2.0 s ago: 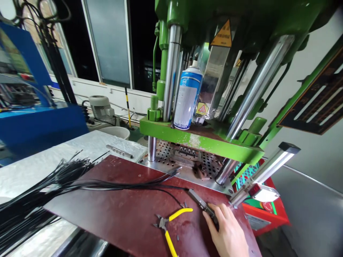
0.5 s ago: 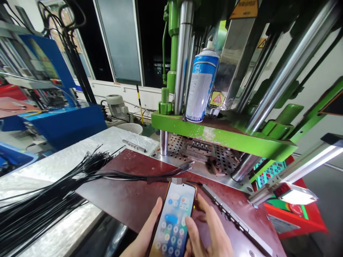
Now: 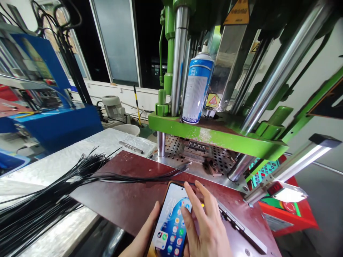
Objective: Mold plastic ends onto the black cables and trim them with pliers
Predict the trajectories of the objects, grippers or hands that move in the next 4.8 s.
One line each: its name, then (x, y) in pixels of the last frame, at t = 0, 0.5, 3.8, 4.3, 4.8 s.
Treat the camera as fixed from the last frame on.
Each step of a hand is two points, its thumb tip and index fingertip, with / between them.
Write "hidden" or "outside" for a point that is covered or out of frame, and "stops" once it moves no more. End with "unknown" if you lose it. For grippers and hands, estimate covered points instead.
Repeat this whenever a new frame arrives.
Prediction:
left hand: (162, 202)/(186, 209) (162, 200)/(191, 217) (158, 199)/(194, 222) stops
right hand: (187, 205)/(187, 184) (195, 229)/(186, 219) unknown

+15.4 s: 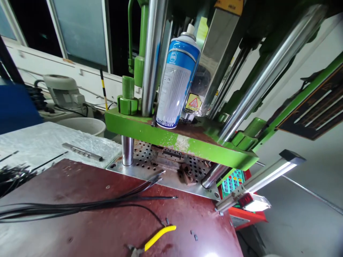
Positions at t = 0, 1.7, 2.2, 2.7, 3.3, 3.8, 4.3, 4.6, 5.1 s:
black cable with metal tip: (131, 205) (131, 205) (131, 205) (140, 204) (151, 204) (160, 199) (169, 192) stops

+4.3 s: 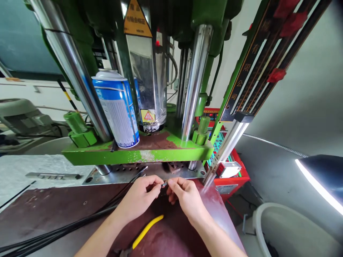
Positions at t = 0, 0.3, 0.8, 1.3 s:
left hand: (162, 185)/(164, 192) (159, 187)/(160, 194) (161, 187)/(163, 192) (161, 186)/(159, 199)

